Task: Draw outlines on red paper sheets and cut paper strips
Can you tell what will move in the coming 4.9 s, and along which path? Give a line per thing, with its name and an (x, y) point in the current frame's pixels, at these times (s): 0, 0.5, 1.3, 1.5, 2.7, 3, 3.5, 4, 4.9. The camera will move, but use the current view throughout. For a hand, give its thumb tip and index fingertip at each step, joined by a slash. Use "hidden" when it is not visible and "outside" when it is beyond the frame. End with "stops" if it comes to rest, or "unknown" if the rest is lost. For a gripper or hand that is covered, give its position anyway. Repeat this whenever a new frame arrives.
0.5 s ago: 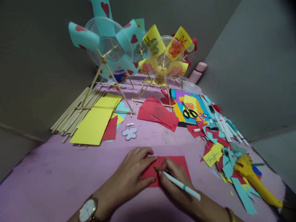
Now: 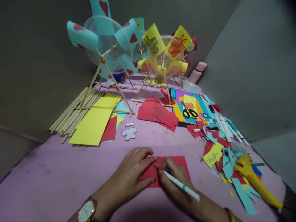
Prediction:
white marker with green tip: (178, 183) (179, 183) (181, 182) (186, 181) (187, 174) (186, 175) (187, 177) (187, 179) (195, 167)
right hand: (161, 172)/(161, 175) (163, 171)/(163, 173) (164, 169)/(165, 172) (167, 168)/(168, 172) (170, 163)/(172, 168) (169, 164)/(171, 169) (169, 167)/(172, 170) (170, 169)/(171, 172) (175, 156)/(178, 160)

